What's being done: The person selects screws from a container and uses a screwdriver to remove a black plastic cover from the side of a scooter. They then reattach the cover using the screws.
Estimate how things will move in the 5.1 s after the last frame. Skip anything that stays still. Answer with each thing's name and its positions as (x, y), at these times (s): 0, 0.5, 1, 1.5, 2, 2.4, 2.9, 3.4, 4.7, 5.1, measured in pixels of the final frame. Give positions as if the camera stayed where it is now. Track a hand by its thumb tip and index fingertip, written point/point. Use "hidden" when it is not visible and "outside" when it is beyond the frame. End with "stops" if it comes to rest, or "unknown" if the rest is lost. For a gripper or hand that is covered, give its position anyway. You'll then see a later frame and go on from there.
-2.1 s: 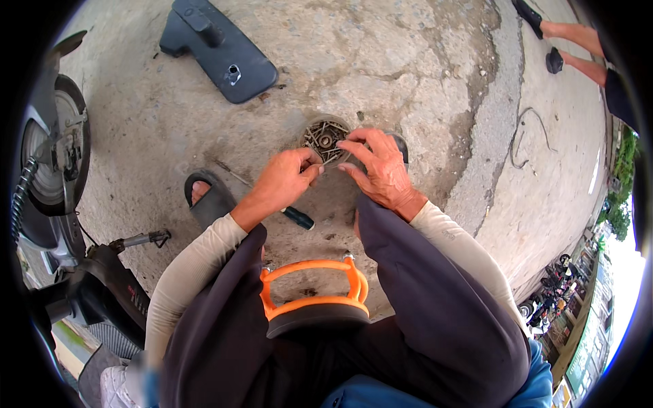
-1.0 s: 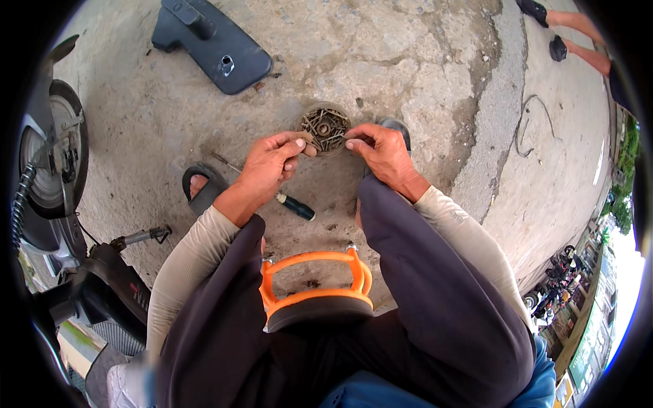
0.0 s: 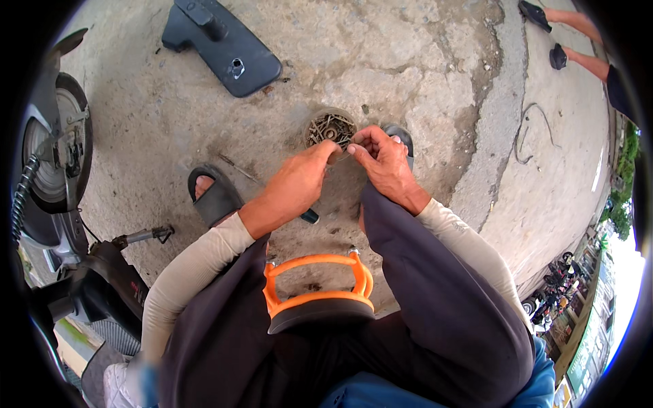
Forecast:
round metal container of screws: (331, 131) (331, 131) (337, 130) (405, 67) hidden hidden hidden hidden hidden hidden
long thin screw: (344, 151) (355, 141) hidden hidden hidden hidden hidden hidden hidden hidden
left hand: (322, 169)/(335, 155) (315, 163)/(332, 120) (330, 157)/(337, 98) unknown
right hand: (353, 147)/(358, 141) (369, 147)/(371, 143) (469, 172)/(470, 166) (605, 235)/(614, 217) unknown

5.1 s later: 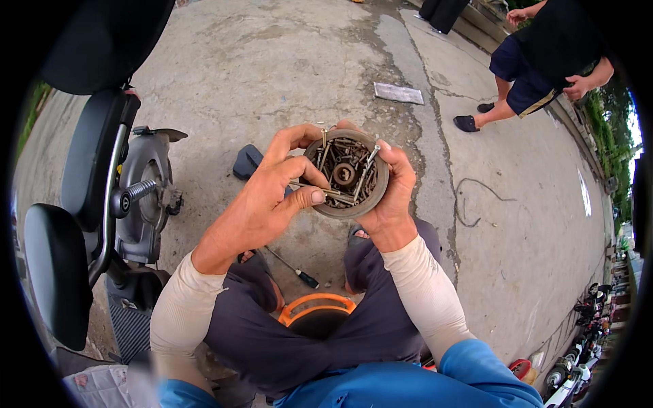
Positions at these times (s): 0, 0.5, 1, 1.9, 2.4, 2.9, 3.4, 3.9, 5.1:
round metal container of screws: (346, 174) (345, 172) (345, 176) (346, 177) (354, 170) (367, 167) (362, 173) (360, 169) (342, 170)
long rusty screw: hidden hidden hidden (292, 157) (298, 153) (314, 168) (329, 184) (344, 191) (322, 180)
left hand: (325, 198)/(321, 189) (308, 193)/(315, 169) (313, 203)/(322, 187) (273, 143)/(281, 142) (279, 155)/(281, 152) (308, 182)/(309, 174) (314, 192)/(313, 183) (326, 194)/(325, 182) (307, 189)/(309, 177)
right hand: (385, 145)/(343, 126) (385, 145)/(342, 125) (384, 148)/(342, 128) (381, 149)/(340, 131) (394, 145)/(350, 126) (406, 146)/(362, 124) (403, 150)/(359, 126) (391, 149)/(354, 127) (364, 146)/(341, 139)

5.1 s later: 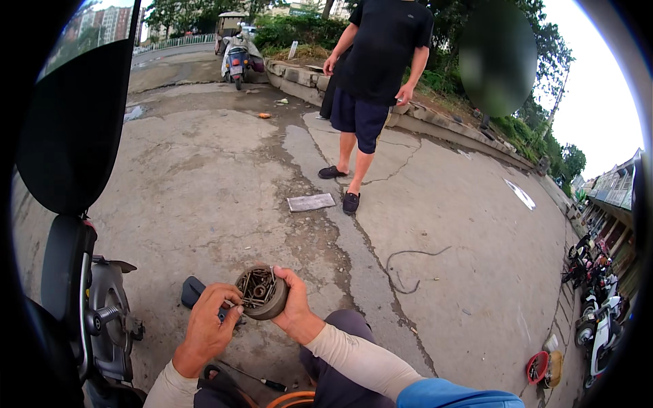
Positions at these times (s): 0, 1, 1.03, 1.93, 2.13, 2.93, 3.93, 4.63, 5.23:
round metal container of screws: (261, 292) (279, 323) (280, 330) (276, 349) stops
green-handled screwdriver: (262, 381) (262, 381) (262, 381) (262, 381) (262, 381) (262, 381) (272, 383) (233, 379) (225, 377)
long thin screw: hidden hidden hidden hidden (238, 335) (208, 360) (242, 353) stops
long rusty screw: (248, 302) (198, 277) (195, 282) (230, 365) (219, 360) (208, 363) (143, 366) (135, 369) (134, 369)
left hand: (239, 311)/(237, 301) (201, 291)/(199, 287) (197, 294)/(195, 291) (232, 368)/(231, 367) (221, 364)/(222, 362) (210, 365)/(215, 367) (149, 367)/(149, 365) (140, 372)/(141, 369) (137, 371)/(137, 368)
right hand: (276, 268)/(258, 266) (296, 305)/(280, 305) (297, 311)/(281, 311) (285, 326)/(280, 322) (246, 337)/(242, 336) (213, 360)/(213, 361) (282, 389)/(276, 378) (246, 386)/(240, 376) (241, 384)/(235, 375)

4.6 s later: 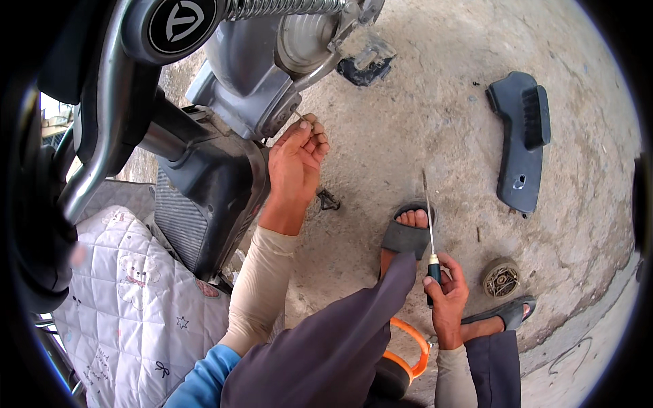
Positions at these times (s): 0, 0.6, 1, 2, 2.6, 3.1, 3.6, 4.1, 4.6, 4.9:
green-handled screwdriver: (433, 259) (430, 250) (426, 248) (439, 241) stops
long thin screw: (479, 235) (479, 235) (479, 235) (479, 235) (469, 236) (532, 301) (506, 293) (513, 292) (526, 268) (524, 268)
left hand: (304, 125)/(313, 119) (300, 121)/(307, 114) (295, 110)/(299, 111) (445, 237)/(442, 231) (452, 234)/(451, 227) (492, 266)/(505, 248) (490, 187)/(521, 181) (509, 219)/(519, 212) (486, 181)/(486, 143) (483, 184)/(490, 154)
right hand: (430, 279)/(441, 256) (431, 278)/(440, 258) (431, 275)/(441, 254) (481, 239)/(487, 235) (473, 246)/(476, 236) (524, 311)/(529, 300) (499, 299)/(503, 292) (509, 295)/(509, 287) (522, 277)/(522, 272) (522, 275)/(523, 271)

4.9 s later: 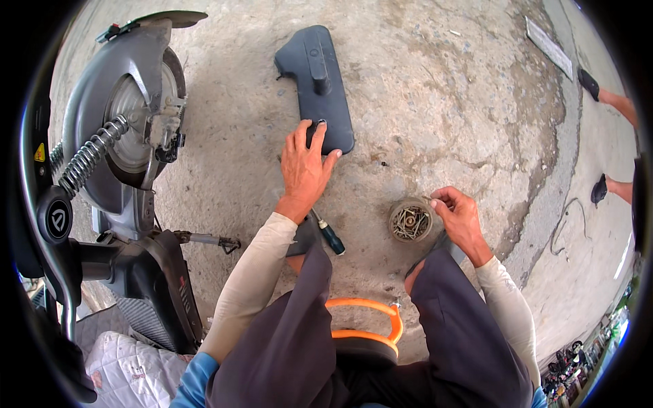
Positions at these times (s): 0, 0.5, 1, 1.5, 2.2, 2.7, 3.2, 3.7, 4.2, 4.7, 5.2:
black plastic scooter cover: (318, 89) (318, 89) (318, 89) (319, 90) (314, 93) (314, 93) (318, 86) (319, 90) (322, 101) (377, 153) (389, 153)
long thin screw: (426, 198) (426, 198) (425, 201) (430, 195) (415, 184) (413, 189) (411, 188) hidden hidden hidden hidden
left hand: (336, 153)/(323, 126) (331, 132)/(320, 128) (322, 128)/(318, 126) (319, 126)/(316, 120) (356, 164)/(359, 155) (372, 164)/(383, 152) (348, 140)/(297, 107) (315, 153)/(289, 107) (298, 158)/(278, 120) (333, 217)/(341, 207) (335, 221)/(345, 213)
right hand: (435, 203)/(435, 198) (434, 204)/(434, 199) (433, 205)/(433, 200) (437, 200)/(436, 196) (423, 193)/(421, 183) (420, 199)/(422, 190) (416, 210)/(412, 197) (385, 228)/(374, 215) (375, 133)/(377, 129) (431, 149)/(406, 143) (439, 191)/(427, 168)

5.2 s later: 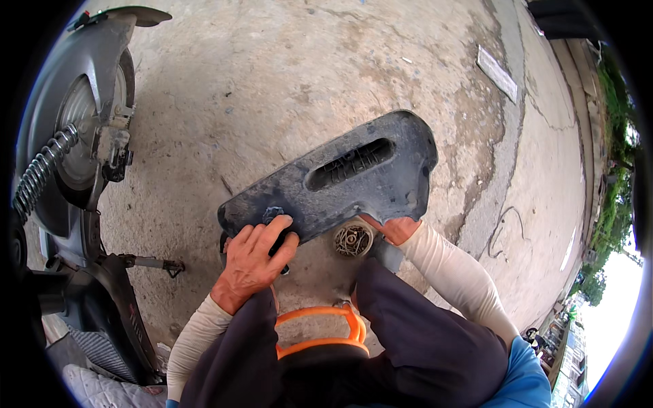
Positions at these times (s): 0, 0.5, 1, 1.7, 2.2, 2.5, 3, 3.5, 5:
black plastic scooter cover: (335, 180) (350, 202) (318, 197) (305, 209) (320, 228) (333, 238) (344, 228) (333, 219) (567, 395)
left hand: (281, 244)/(292, 236) (306, 266)/(316, 255) (287, 265)/(277, 246) (284, 230)/(284, 214) (286, 235)/(299, 228) (299, 244)/(314, 240) (315, 231)/(315, 215) (304, 215)/(313, 212) outside
right hand: (380, 211)/(367, 190) (408, 187)/(382, 173) (387, 177)/(358, 174) (331, 223)/(347, 184) (332, 238)/(364, 166) (327, 262)/(370, 162) (344, 248)/(406, 154) (334, 246)/(387, 151) unknown

